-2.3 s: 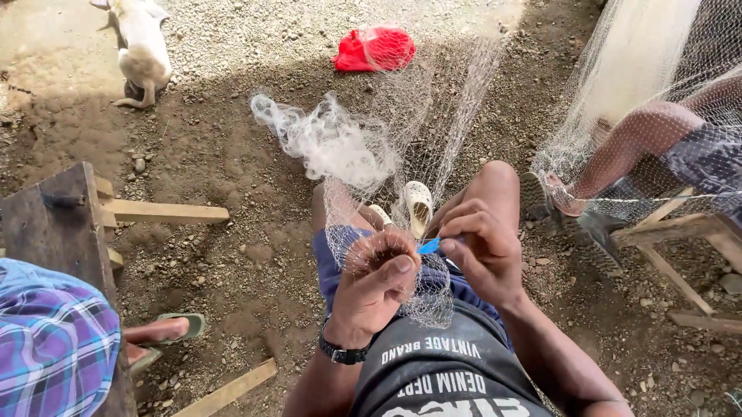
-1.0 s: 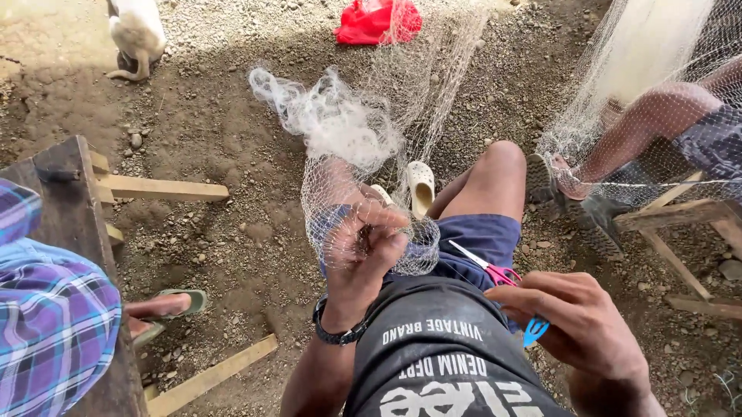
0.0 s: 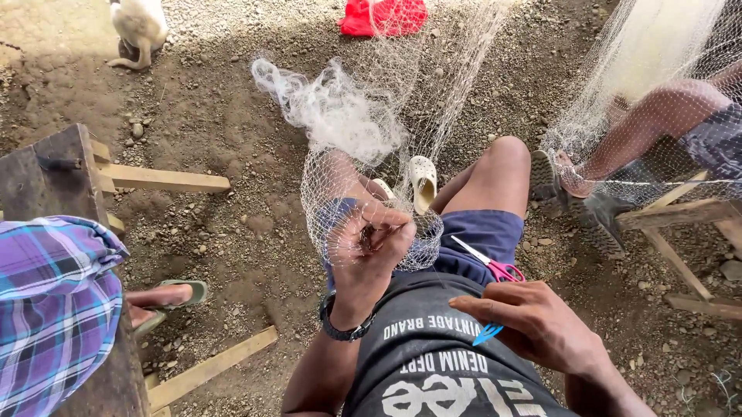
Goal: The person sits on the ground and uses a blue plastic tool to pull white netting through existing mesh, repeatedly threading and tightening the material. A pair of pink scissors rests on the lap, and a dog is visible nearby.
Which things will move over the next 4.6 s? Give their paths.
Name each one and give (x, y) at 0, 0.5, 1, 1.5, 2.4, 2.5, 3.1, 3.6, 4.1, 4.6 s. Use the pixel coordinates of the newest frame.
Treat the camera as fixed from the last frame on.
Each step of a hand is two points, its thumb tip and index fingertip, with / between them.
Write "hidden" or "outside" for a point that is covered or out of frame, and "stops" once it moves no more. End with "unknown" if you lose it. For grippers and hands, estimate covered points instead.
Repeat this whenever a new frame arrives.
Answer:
blue plastic netting needle: (488, 334) (492, 330) (452, 404) (474, 206) (438, 241) (435, 246) (511, 296) (503, 295) (481, 333) (466, 219)
white mesh fishing net: (357, 160) (356, 160) (361, 165) (367, 164) (373, 164) (373, 164) (368, 160) (373, 160) (377, 159) (365, 161)
left hand: (410, 233)/(402, 221) (402, 236)/(405, 225) (435, 254)/(411, 238) (419, 246)/(414, 243) (436, 248)/(434, 239) (434, 247)/(432, 239) (400, 227)/(399, 209) (432, 232)/(427, 232) (418, 238)/(428, 234) (394, 231)/(410, 224)
right hand: (480, 318)/(453, 300) (485, 320)/(456, 299) (457, 407)/(400, 360) (499, 188)/(496, 181) (453, 266)/(448, 223) (447, 272)/(436, 235) (599, 351)/(581, 370) (492, 266)/(477, 252) (462, 298)/(447, 283) (472, 223)/(464, 200)

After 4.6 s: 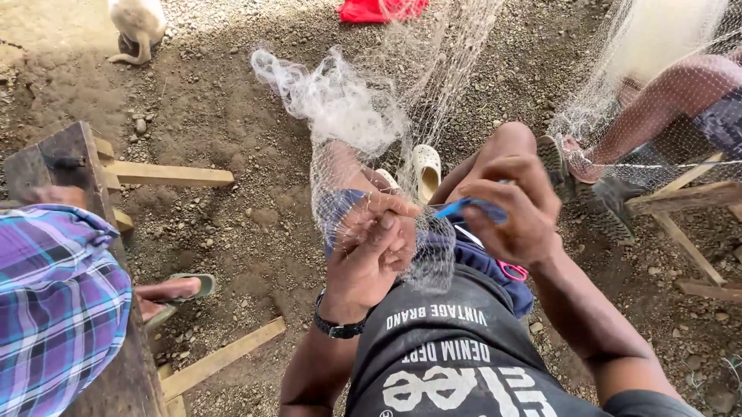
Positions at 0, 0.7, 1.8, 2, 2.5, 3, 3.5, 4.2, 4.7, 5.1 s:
blue plastic netting needle: (466, 207) (423, 249) (595, 244) (536, 318) (454, 208) (525, 278) (530, 251) (561, 152) (578, 119) (544, 144)
left hand: (392, 222)/(409, 214) (428, 226)/(432, 215) (404, 239)/(398, 232) (401, 216)/(404, 210) (405, 232)/(411, 237) (413, 226)/(423, 218) (403, 229)/(413, 218) (375, 232)/(396, 214) (355, 227)/(377, 208) (349, 225)/(382, 216)
right hand: (472, 211)/(464, 188) (424, 269)/(433, 240) (585, 231)/(562, 216) (553, 287)/(483, 284) (464, 198)/(458, 172) (492, 270)/(468, 228) (517, 231)/(509, 210) (515, 152)/(513, 141) (496, 106)/(507, 101) (488, 121)/(497, 113)

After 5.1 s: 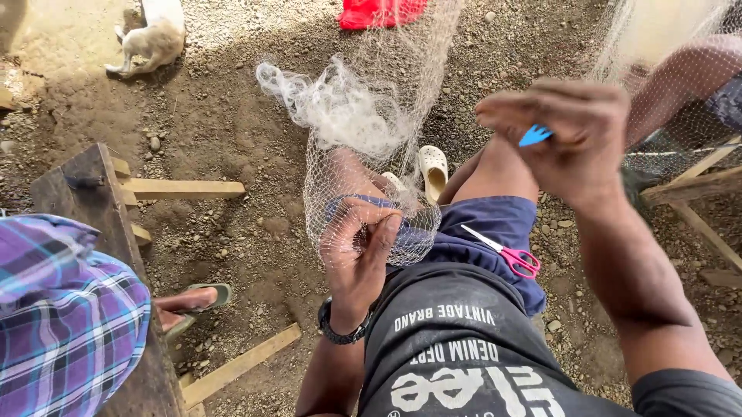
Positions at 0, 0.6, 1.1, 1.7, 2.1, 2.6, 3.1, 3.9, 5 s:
blue plastic netting needle: (536, 136) (507, 185) (472, 200) (546, 233) (394, 359) (393, 205) (372, 244) (507, 268) (495, 225)
white mesh fishing net: (362, 153) (362, 151) (357, 145) (349, 152) (356, 154) (338, 157) (357, 153) stops
left hand: (354, 228)/(385, 217) (395, 213)/(383, 210) (387, 199)/(387, 206) (377, 223)/(373, 224) (393, 245)/(383, 235) (362, 223)/(371, 230) (384, 223)/(384, 216) (393, 239)/(388, 229) (381, 222)/(381, 223)
right hand: (479, 117)/(487, 108) (484, 157)/(473, 163) (453, 200)/(442, 198) (517, 252)/(497, 258) (426, 378)/(369, 328) (401, 201)/(401, 190) (382, 240)/(377, 223) (496, 270)/(488, 252) (483, 239)/(457, 203)

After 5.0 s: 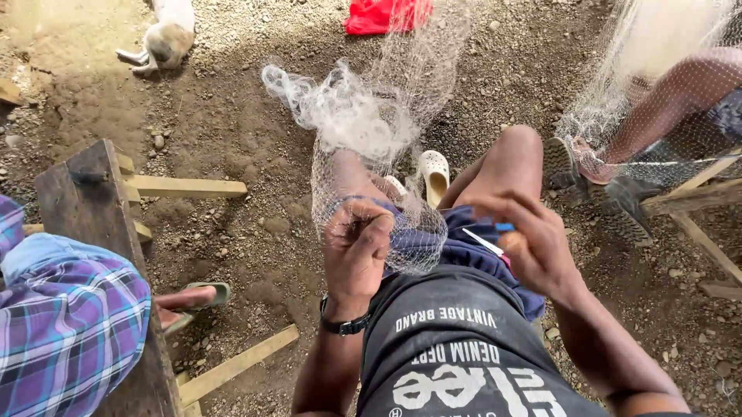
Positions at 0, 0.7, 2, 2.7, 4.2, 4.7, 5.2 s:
blue plastic netting needle: (503, 227) (426, 197) (512, 287) (417, 223) (463, 293) (456, 298) (465, 288)
left hand: (388, 222)/(387, 222) (405, 240)/(398, 238) (404, 229)/(405, 222) (390, 219)/(401, 235) (386, 210)/(397, 207) (387, 210)/(399, 207) (413, 218)/(413, 209)
right hand: (491, 241)/(465, 205) (436, 193)/(431, 179) (519, 285)/(493, 287) (430, 223)/(422, 216) (448, 274)/(433, 270) (443, 277)/(429, 274) (450, 271)/(436, 265)

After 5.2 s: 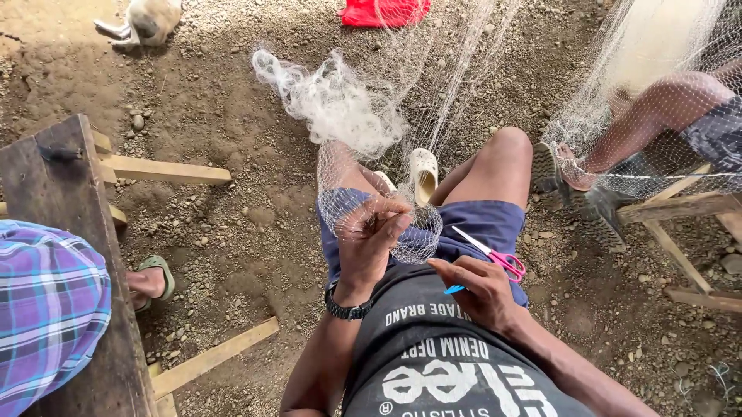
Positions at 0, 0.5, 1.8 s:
blue plastic netting needle: (456, 290) (386, 350) (404, 210)
left hand: (409, 218)/(409, 209) (421, 236)/(421, 226) (406, 220)/(405, 219)
right hand: (442, 273)/(429, 266) (407, 352)/(385, 311) (422, 206)/(416, 201)

